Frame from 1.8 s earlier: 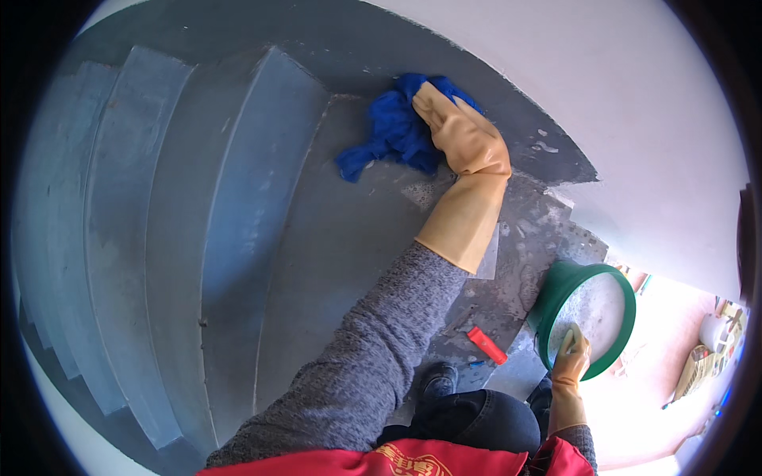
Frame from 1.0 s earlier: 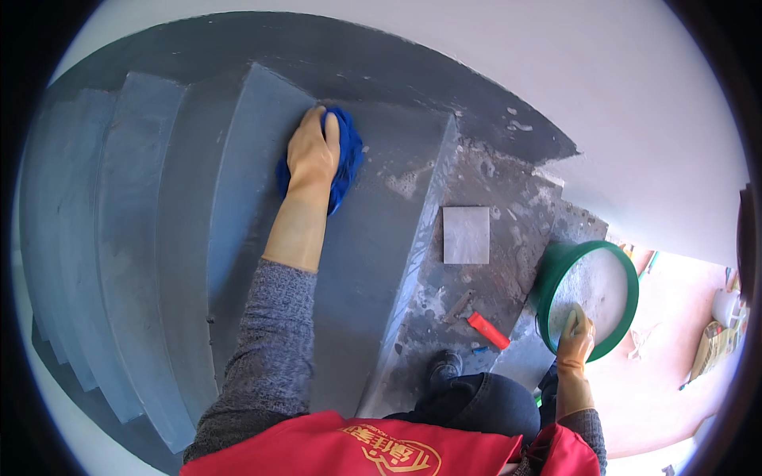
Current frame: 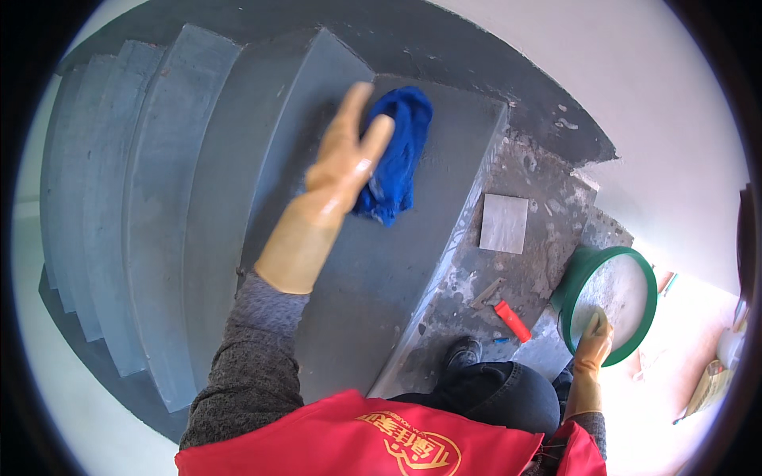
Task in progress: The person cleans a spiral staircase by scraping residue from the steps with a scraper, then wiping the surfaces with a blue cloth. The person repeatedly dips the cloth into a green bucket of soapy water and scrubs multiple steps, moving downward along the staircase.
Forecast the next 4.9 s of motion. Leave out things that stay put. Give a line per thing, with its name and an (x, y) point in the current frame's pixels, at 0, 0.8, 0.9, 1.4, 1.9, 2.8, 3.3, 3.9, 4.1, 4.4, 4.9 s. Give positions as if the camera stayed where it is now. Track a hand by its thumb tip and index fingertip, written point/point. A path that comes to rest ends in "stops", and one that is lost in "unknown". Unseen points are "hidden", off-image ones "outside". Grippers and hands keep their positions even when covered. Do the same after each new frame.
blue cloth: (399, 152) (370, 132) (375, 113) (391, 118) (346, 226) (350, 225) (350, 223) (370, 155) (389, 135) (503, 228) (401, 141)
red-handled scraper: (505, 313) (501, 309) (503, 312) (518, 309) (457, 149) (442, 155) (414, 144) (528, 285) (526, 320) (507, 322) (510, 315)
left hand: (402, 138)/(385, 108) (392, 114)/(390, 102) (400, 82)/(393, 77) (398, 95)/(396, 94) (375, 242)/(374, 231) (371, 246)/(373, 235) (372, 244)/(375, 233) (357, 129)/(346, 121) (408, 108)/(402, 102) (554, 194)/(555, 186) (429, 115)/(407, 83)
right hand: (596, 316)/(598, 310) (498, 340)/(506, 312) (504, 327)/(508, 304) (522, 330)/(528, 297) (473, 173)/(458, 145) (450, 171)/(443, 153) (432, 160)/(423, 143) (531, 299)/(530, 279) (525, 337)/(529, 318) (508, 337)/(511, 319) (512, 329)/(513, 311)

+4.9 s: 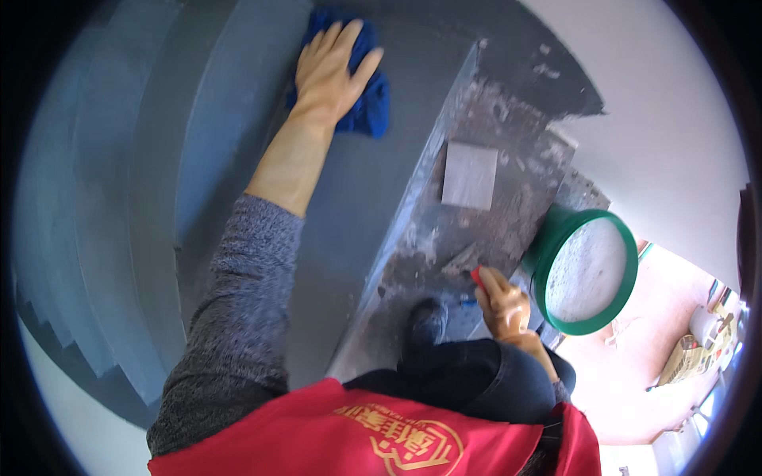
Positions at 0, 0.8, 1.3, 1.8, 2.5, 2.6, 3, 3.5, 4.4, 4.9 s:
blue cloth: (351, 83) (310, 382) (291, 187) (266, 408) (277, 396) (285, 411) (278, 328) (284, 355) (277, 262) (264, 403)
left hand: (384, 53)/(361, 20) (311, 368)/(285, 359) (327, 205)/(305, 181) (275, 398)/(266, 400) (286, 389)/(278, 393) (281, 399)/(278, 406) (313, 334)/(287, 330) (297, 344)/(278, 343) (292, 265)/(266, 241) (256, 374)/(256, 382)
right hand: (480, 291)/(482, 272) (386, 231)/(369, 204) (351, 145)/(364, 113) (358, 137)/(372, 105) (348, 137)/(365, 109) (346, 135)/(364, 108) (348, 161)/(354, 135) (345, 169)/(352, 138) (361, 160)/(363, 129) (370, 148)/(372, 121)

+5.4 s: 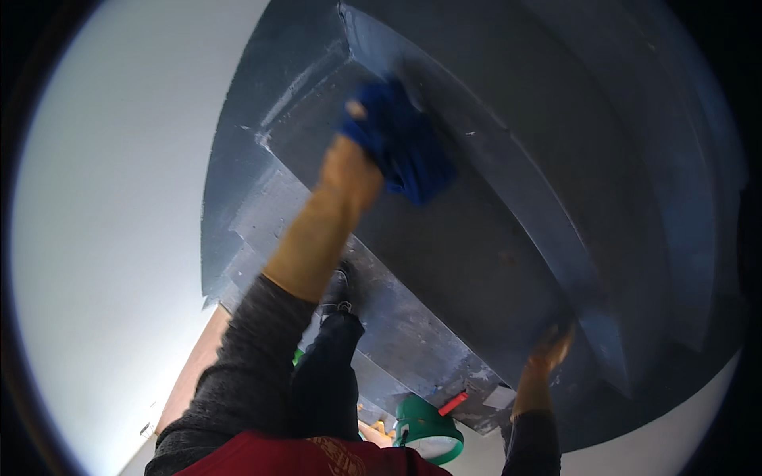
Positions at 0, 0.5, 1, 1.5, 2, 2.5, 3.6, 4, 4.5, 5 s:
blue cloth: (399, 140) (496, 206) (361, 106) (403, 119) (420, 130) (430, 150) (347, 80) (351, 81) (300, 113) (332, 74)
left hand: (364, 112)/(379, 114) (518, 202)/(496, 189) (455, 136)/(441, 133) (480, 175)/(472, 170) (456, 149)/(443, 145) (484, 148)/(473, 142) (352, 91)/(347, 93) (349, 47)/(335, 49) (280, 125)/(283, 115) (322, 72)/(332, 63)
right hand: (554, 326)/(570, 329) (547, 284)/(565, 294) stops

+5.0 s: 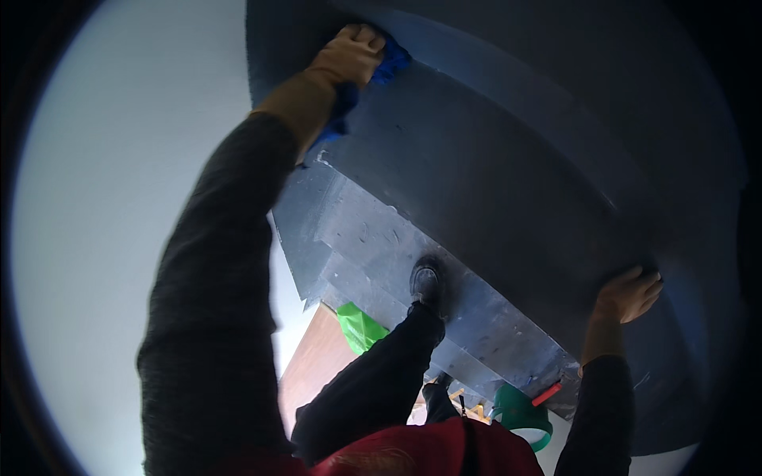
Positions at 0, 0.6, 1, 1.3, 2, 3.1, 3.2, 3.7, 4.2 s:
blue cloth: (367, 71) (331, 169) (398, 97) (361, 163) (425, 211) (517, 287) (521, 284) (541, 289) (540, 274)
grey square scouring pad: (590, 388) (590, 388) (590, 388) (590, 388) (590, 388) (590, 388) (590, 388) (605, 383) (520, 444)
left hand: (355, 73)/(363, 60) (331, 129)/(325, 124) (408, 86)/(389, 55) (357, 145)/(338, 120) (407, 194)/(395, 170) (527, 282)/(501, 227) (531, 273)/(508, 220) (561, 284)/(571, 251) (561, 270)/(570, 234)
right hand: (641, 265)/(659, 273) (638, 264)/(654, 272) (644, 263)/(660, 273) (642, 261)/(658, 271) (645, 257)/(661, 266) (528, 399)/(539, 392) (528, 402)/(538, 395) (592, 382)/(599, 382) (514, 442)/(521, 443)

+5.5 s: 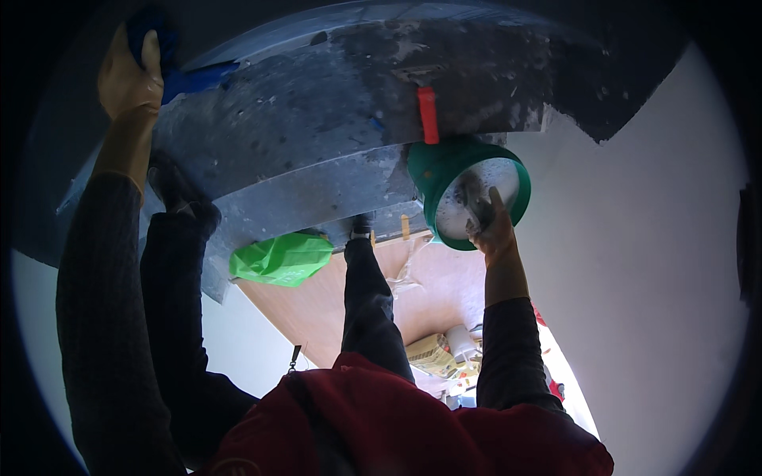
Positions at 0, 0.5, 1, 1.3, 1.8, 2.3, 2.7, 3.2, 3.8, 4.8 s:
blue cloth: (169, 57) (174, 68) (173, 55) (173, 46) (99, 130) (122, 142) (107, 144) (109, 154) (65, 107) (77, 172)
grey square scouring pad: (480, 208) (486, 210) (495, 202) (511, 213) (92, 76) (43, 166) hidden (54, 199) (121, 5) outside
right hand: (487, 198)/(481, 193) (496, 196)/(486, 186) (496, 193)/(492, 196) (508, 198)/(513, 194) (128, 40)/(132, 20) (60, 154)/(50, 161) (57, 140)/(46, 144) (61, 177)/(53, 175) unknown

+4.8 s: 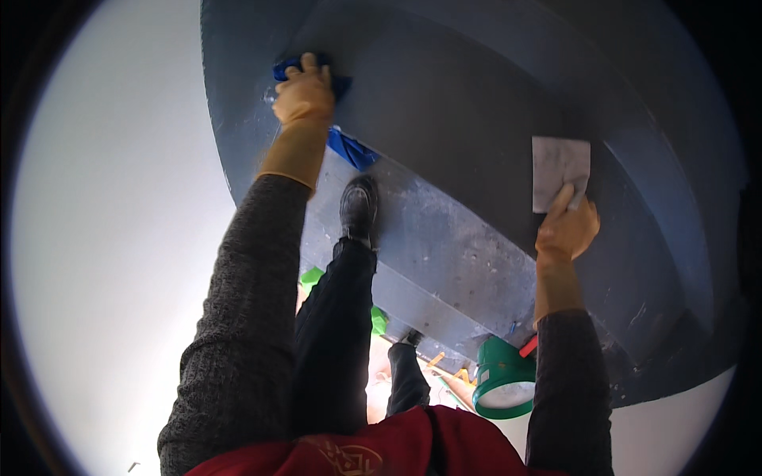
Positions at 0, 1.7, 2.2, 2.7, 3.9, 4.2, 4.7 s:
blue cloth: (319, 98) (433, 344) (406, 355) (407, 361) (468, 458) (461, 449) (445, 459)
grey square scouring pad: (560, 174) (467, 317) (443, 330) (418, 343) (487, 464) (480, 459) (461, 463)
green tote bag: (314, 281) (314, 281) (356, 293) (323, 323) (280, 420) hidden hidden
left hand: (327, 73)/(313, 56) (406, 368)/(411, 344) (366, 329)/(357, 319) (329, 362)/(335, 359) (273, 409)/(278, 407) (260, 399)/(268, 397) (255, 383)/(259, 384)
right hand: (569, 182)/(569, 201) (437, 338)/(433, 328) (414, 357)/(405, 359) (419, 365)/(411, 361) (485, 475)/(481, 461) (476, 472)/(474, 456) (463, 469)/(459, 457)

